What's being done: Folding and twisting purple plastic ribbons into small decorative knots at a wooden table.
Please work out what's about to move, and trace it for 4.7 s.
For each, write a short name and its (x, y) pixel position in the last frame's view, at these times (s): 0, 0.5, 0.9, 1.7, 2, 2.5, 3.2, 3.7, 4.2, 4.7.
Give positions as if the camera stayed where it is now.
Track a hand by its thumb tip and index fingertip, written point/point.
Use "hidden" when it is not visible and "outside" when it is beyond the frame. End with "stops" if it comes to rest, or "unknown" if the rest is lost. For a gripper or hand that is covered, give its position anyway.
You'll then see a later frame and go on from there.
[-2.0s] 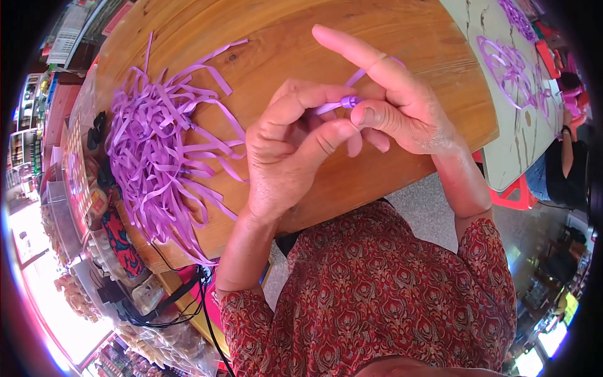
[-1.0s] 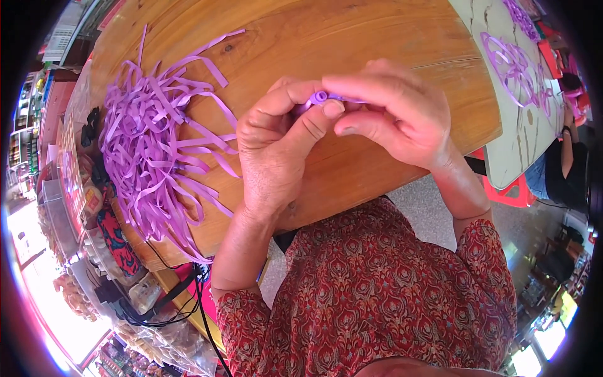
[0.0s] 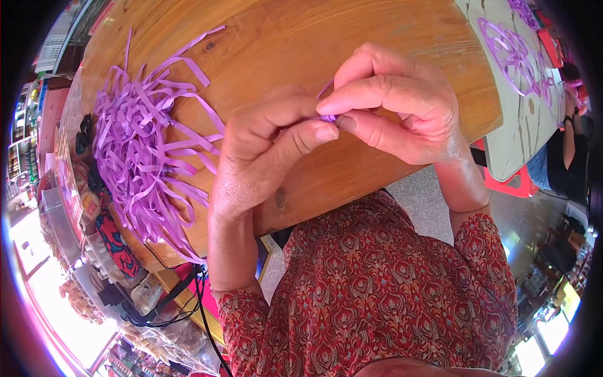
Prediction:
purple plastic ribbon: (328, 118) (322, 93) (322, 94) (328, 106) (333, 113) (328, 101) (342, 118) (360, 146) (348, 84) (483, 79)
left hand: (331, 129)/(337, 111) (312, 106)/(308, 86) (312, 105)/(310, 86) (322, 114)/(319, 100) (326, 122)/(321, 110) (316, 110)/(310, 103) (333, 125)/(327, 105) (336, 168)/(348, 134) (343, 121)/(329, 69) (327, 118)/(326, 93)
right hand: (347, 116)/(329, 106) (341, 104)/(327, 84) (345, 98)/(338, 86) (345, 107)/(341, 94) (348, 115)/(342, 100) (344, 116)/(325, 87) (367, 126)/(354, 94) (373, 161)/(370, 131) (362, 101)/(362, 104) (546, 50)/(542, 43)

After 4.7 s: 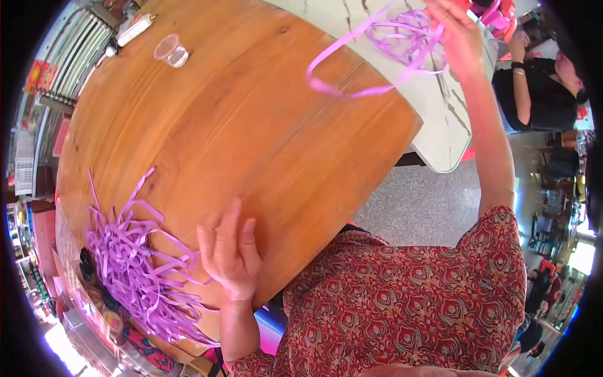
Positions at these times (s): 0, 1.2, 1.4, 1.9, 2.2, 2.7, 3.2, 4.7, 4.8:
purple plastic ribbon: hidden hidden (119, 234) (78, 230) (93, 169) (212, 207) (274, 174) (262, 181) (263, 184)
left hand: (248, 219)/(236, 203) (299, 217)/(286, 218) (296, 217)/(287, 214) (296, 216)/(281, 218) (249, 197)/(247, 187) (298, 214)/(258, 199) (268, 193)/(269, 185) (245, 190)/(240, 193) (244, 189)/(240, 192)
right hand: (435, 10)/(429, 5) (135, 226)/(128, 230) (131, 228)/(128, 231) (48, 185)/(49, 182) unknown

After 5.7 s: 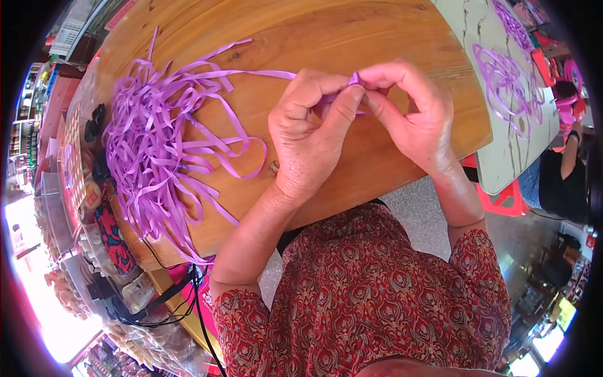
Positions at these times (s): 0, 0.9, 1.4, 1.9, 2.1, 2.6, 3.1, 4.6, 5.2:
purple plastic ribbon: (354, 81) (343, 112) (346, 76) (350, 81) (343, 78) (346, 79) (360, 83) (340, 62) (352, 70)
left hand: (355, 93)/(357, 86) (347, 95)/(348, 92) (344, 86)/(342, 78) (338, 84)/(347, 76) (328, 85)/(332, 76) (337, 91)/(337, 77) (351, 93)/(352, 78) (315, 83)/(325, 68) (95, 116)/(107, 101)
right hand: (375, 90)/(366, 73) (370, 92)/(350, 73) (359, 84)/(364, 78) (372, 76)/(360, 80) (355, 80)/(347, 72) (365, 84)/(360, 75) (373, 79)/(375, 74) (346, 124)/(333, 75) (428, 87)/(419, 70)

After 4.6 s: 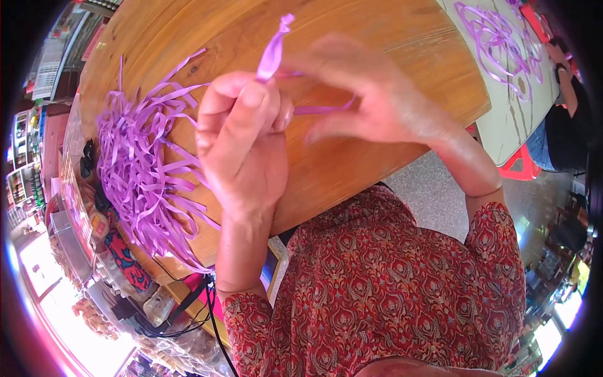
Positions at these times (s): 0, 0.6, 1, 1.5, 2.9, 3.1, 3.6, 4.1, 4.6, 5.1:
purple plastic ribbon: (270, 61) (285, 67) (307, 77) (317, 64) (332, 80) (334, 88) (322, 63) (317, 71) (304, 84) (319, 81)
left hand: (247, 93)/(253, 74) (68, 181)/(71, 168) (186, 82)/(147, 73) (257, 88)/(254, 78) (312, 82)/(307, 77) (309, 88)/(305, 78) (319, 85)/(316, 70) (320, 85)/(315, 72) (312, 86)/(312, 75) (319, 82)/(316, 80)
right hand: (312, 119)/(283, 71) (402, 59)/(387, 41) (383, 50)/(366, 41) (398, 49)/(387, 33) (360, 87)/(350, 66) (362, 98)/(350, 86) (342, 83)/(324, 64) (337, 83)/(324, 56) (339, 83)/(332, 74) (346, 85)/(347, 63)

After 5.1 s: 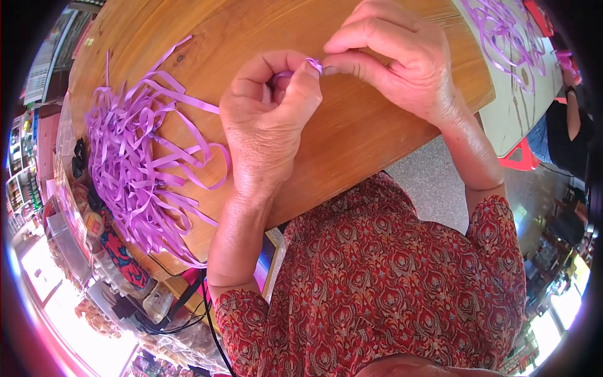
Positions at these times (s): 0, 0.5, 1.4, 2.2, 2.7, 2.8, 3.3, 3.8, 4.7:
purple plastic ribbon: (313, 65) (310, 58) (305, 57) (330, 58) (329, 61) (327, 61) (322, 57) stops
left hand: (313, 67)/(310, 64) (310, 65)/(305, 61) (292, 68)/(293, 53) (323, 80)/(319, 57) (315, 78)/(310, 57) stops
right hand: (344, 69)/(346, 45) (325, 66)/(330, 55) (332, 64)/(322, 47) (342, 56)/(341, 52) (344, 50)/(342, 45) (348, 50)/(344, 43) (342, 64)/(334, 42) (344, 66)/(341, 47) (346, 64)/(338, 53)

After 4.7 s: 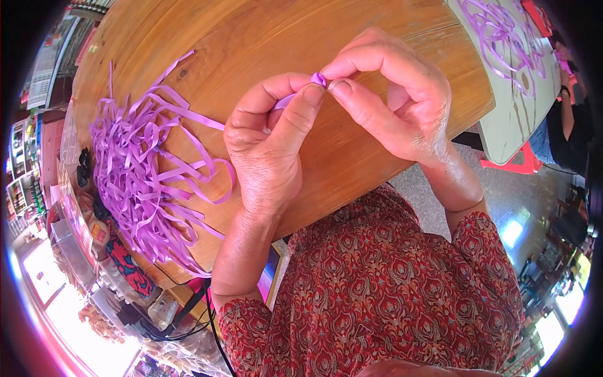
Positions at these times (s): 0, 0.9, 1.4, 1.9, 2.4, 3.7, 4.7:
purple plastic ribbon: (319, 80) (336, 86) (329, 94) (327, 94) (328, 93) (326, 87) (343, 86)
right hand: (344, 84)/(337, 73) (353, 84)/(354, 80) (346, 86)/(346, 84) (345, 84)/(341, 74) (347, 87)/(349, 82) (345, 80)/(340, 61) (359, 81)/(359, 69)

